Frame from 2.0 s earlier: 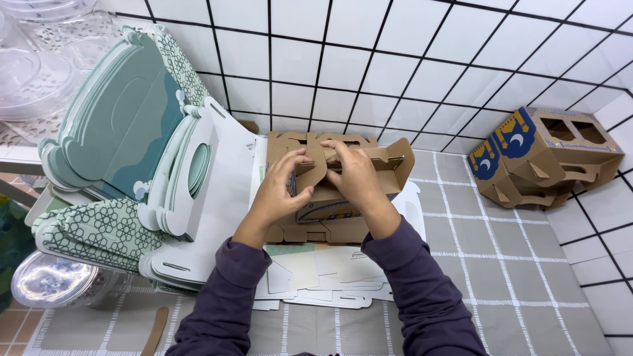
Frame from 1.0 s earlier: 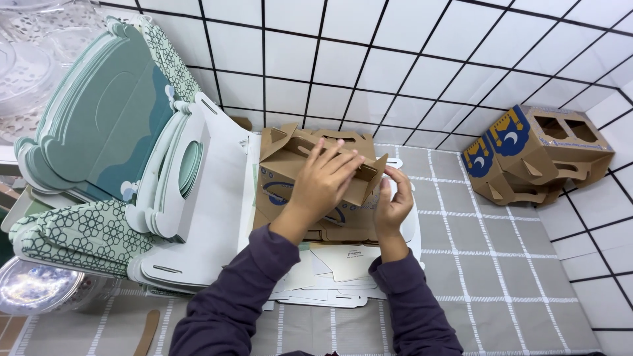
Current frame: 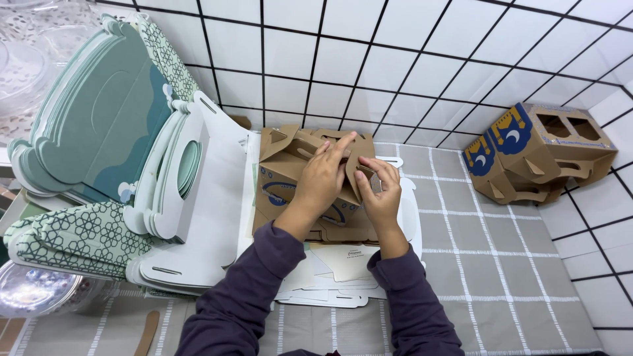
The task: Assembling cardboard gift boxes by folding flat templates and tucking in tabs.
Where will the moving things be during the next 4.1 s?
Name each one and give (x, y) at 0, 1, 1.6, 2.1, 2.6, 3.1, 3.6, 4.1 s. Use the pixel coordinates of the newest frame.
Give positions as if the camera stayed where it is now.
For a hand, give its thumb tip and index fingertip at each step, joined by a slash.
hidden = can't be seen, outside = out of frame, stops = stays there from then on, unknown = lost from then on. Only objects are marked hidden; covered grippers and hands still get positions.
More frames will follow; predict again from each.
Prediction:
brown cardboard gift box with blue print: (315, 178) (331, 175) (336, 178) (388, 186) (342, 154) (345, 151) (548, 89) (601, 112)
left hand: (344, 164)/(353, 133) (293, 169)/(274, 142) (305, 180)/(291, 154) (339, 210)/(337, 180) (315, 200)/(288, 167) (315, 196)/(288, 166) stops
right hand: (358, 172)/(361, 160) (384, 152)/(378, 158) (390, 157)/(388, 148) (354, 177)/(372, 144) (351, 201)/(374, 164) (356, 189)/(355, 184) (540, 141)/(546, 136) (592, 137)/(621, 119)

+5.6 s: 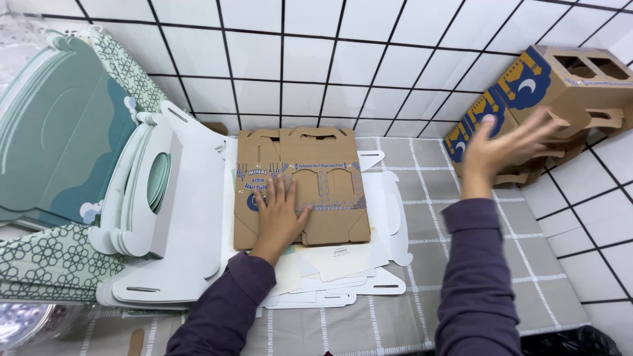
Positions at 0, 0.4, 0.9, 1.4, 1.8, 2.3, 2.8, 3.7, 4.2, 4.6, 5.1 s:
brown cardboard gift box template with blue print: (300, 188) (300, 188) (294, 187) (289, 190) (291, 188) (292, 183) (290, 163) (310, 177) (302, 185) (304, 181) (310, 168)
left hand: (311, 205)/(293, 179) (311, 207)/(296, 180) (280, 203)/(259, 185) (264, 201)/(232, 178) (236, 191)/(214, 172) (205, 197)/(204, 173) (205, 208)/(199, 175) (280, 211)/(257, 182) (273, 223)/(263, 193) (269, 215)/(247, 185) (262, 204)/(252, 180)
right hand: (494, 118)/(548, 110) (327, 208)/(346, 183) (325, 244)/(351, 193) (326, 238)/(350, 193) (324, 240)/(343, 197) (253, 273)/(244, 227) (276, 200)/(250, 186) (389, 199)/(392, 205) (363, 193)/(371, 180) (351, 195)/(369, 184) (361, 198)/(357, 175)

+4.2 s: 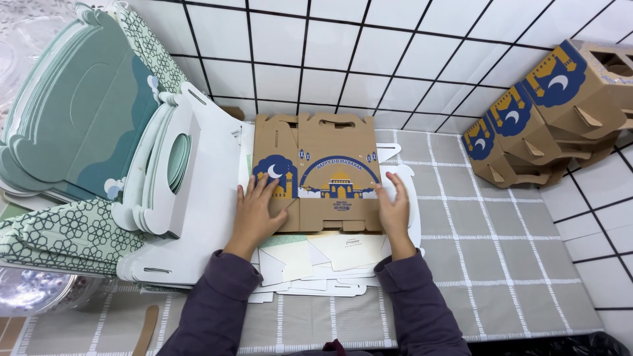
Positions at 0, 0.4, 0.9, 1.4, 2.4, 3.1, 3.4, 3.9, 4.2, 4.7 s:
brown cardboard gift box template with blue print: (316, 174) (319, 170) (327, 157) (313, 161) (299, 174) (322, 160) stops
left hand: (286, 211)/(278, 181) (283, 202)/(262, 171) (277, 191)/(268, 166) (256, 180)/(274, 171) (259, 193)/(242, 165) (277, 207)/(254, 161) (297, 218)/(291, 175) (265, 200)/(282, 176) (287, 216)/(284, 174) (289, 205)/(279, 170)
right hand: (378, 185)/(387, 173) (366, 187)/(385, 177) (379, 190)/(374, 167) (360, 214)/(365, 166) (314, 226)/(324, 189) (365, 195)/(378, 169) (371, 196)/(381, 170) (384, 200)/(376, 169) (383, 221)/(382, 173) (357, 204)/(381, 174)

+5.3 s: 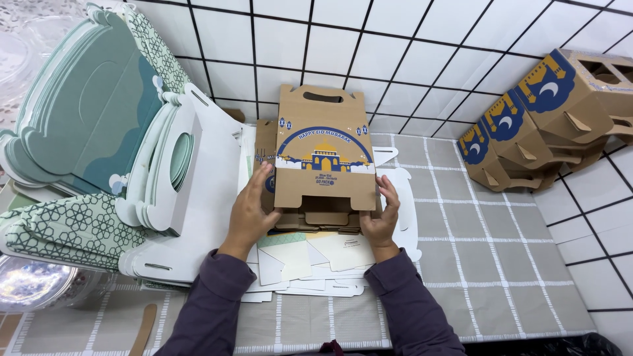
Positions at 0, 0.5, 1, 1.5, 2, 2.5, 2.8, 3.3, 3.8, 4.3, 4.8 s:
left hand: (278, 207)/(270, 166) (275, 207)/(277, 179) (288, 203)/(277, 181) (286, 209)/(283, 181) (269, 204)/(282, 183) (301, 219)/(291, 179) (304, 222)/(291, 178) (302, 217)/(289, 176) (296, 213)/(289, 174) (300, 215)/(293, 176) (307, 215)/(293, 175)
right hand: (364, 200)/(379, 189) (353, 215)/(369, 197) (354, 207)/(372, 192) (357, 211)/(365, 196) (360, 213)/(364, 199) (344, 213)/(356, 184) (337, 211)/(355, 180) (370, 212)/(370, 178) (365, 208)/(367, 180) (346, 199)/(394, 174) (347, 190)/(367, 178)

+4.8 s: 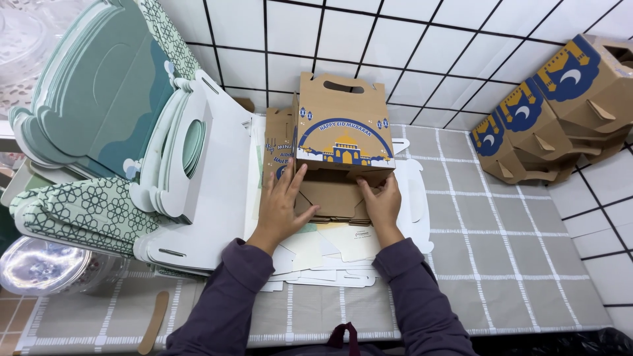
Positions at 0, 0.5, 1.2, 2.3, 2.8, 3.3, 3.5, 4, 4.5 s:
brown cardboard gift box template with blue print: (342, 148) (342, 150) (334, 146) (328, 145) (324, 130) (326, 81) (320, 85) (321, 86) (320, 91)
left hand: (320, 205)/(307, 164) (289, 197)/(285, 158) (305, 189)/(278, 158) (288, 173)/(291, 159) (284, 116)/(287, 116) (274, 70)/(282, 60) (275, 79)/(276, 63) (280, 84)/(280, 71) (281, 96)/(284, 84)
right hand: (360, 181)/(380, 169) (368, 179)/(383, 167) (372, 180)/(377, 173) (365, 227)/(372, 159) (361, 146)/(364, 124) (393, 76)/(373, 73) (375, 90)/(367, 73) (366, 98)/(367, 77) (348, 111)/(364, 91)

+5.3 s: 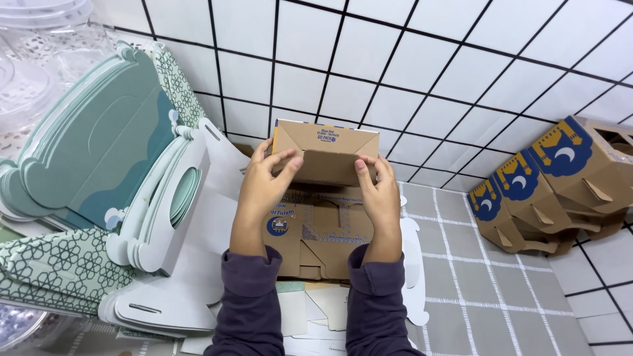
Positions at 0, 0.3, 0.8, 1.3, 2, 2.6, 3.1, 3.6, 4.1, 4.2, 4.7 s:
brown cardboard gift box template with blue print: (325, 154) (327, 158) (337, 158) (341, 162) (338, 172) (330, 208) (330, 204) (337, 174) stops
left hand: (298, 161)/(294, 153) (303, 161)/(262, 135) (316, 165)/(280, 140) (316, 168)/(283, 135) (316, 209)/(283, 127) (317, 169)/(284, 144) (298, 186)/(284, 153) (303, 165)/(305, 146) (296, 155)/(298, 137) (297, 154)/(303, 138) (298, 149)/(298, 132)
right hand: (360, 156)/(359, 156) (356, 164)/(384, 146) (357, 160)/(391, 147) (360, 170)/(398, 151) (342, 208)/(403, 146) (367, 189)/(384, 171) (369, 201)/(377, 165) (389, 177)/(400, 157) (395, 174)/(399, 167) (392, 174)/(403, 158) (381, 173)/(395, 147)

